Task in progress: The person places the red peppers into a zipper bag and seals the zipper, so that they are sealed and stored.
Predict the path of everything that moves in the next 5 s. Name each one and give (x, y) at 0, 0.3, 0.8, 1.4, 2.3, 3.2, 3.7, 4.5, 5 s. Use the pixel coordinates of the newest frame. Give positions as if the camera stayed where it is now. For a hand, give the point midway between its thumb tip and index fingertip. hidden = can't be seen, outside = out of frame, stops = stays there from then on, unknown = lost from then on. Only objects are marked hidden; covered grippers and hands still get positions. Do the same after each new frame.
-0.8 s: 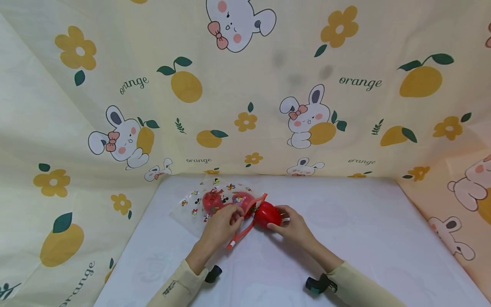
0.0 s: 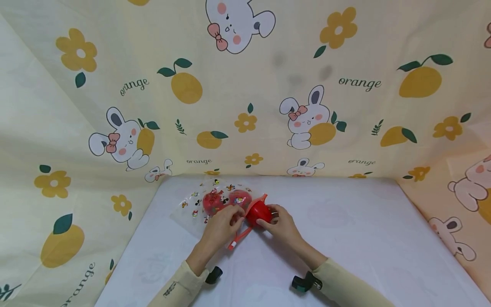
red bell pepper: (259, 214) (255, 213) (253, 207) (247, 203) (240, 200) stops
left hand: (249, 219) (249, 219) (249, 219) (250, 220) (249, 220) (240, 226) (231, 236) (230, 244) (232, 243)
right hand: (267, 214) (266, 215) (266, 212) (263, 208) (259, 206) (252, 233) (245, 244) (235, 248) (237, 244)

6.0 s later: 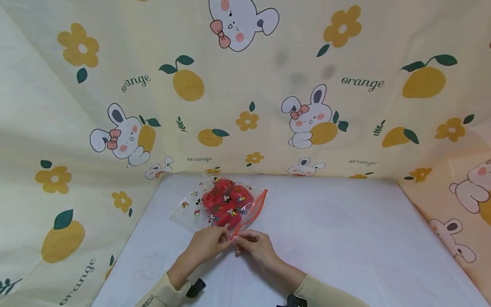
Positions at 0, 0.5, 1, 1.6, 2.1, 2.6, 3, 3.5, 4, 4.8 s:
clear printed bag with red zipper: (220, 206) (221, 207) (221, 207) (221, 206) (221, 206) (221, 207) (222, 207) (226, 207) (229, 208) (233, 209)
right hand: (239, 237) (238, 239) (241, 235) (241, 235) (242, 233) (248, 226) (251, 220) (260, 212) (270, 204) (284, 198)

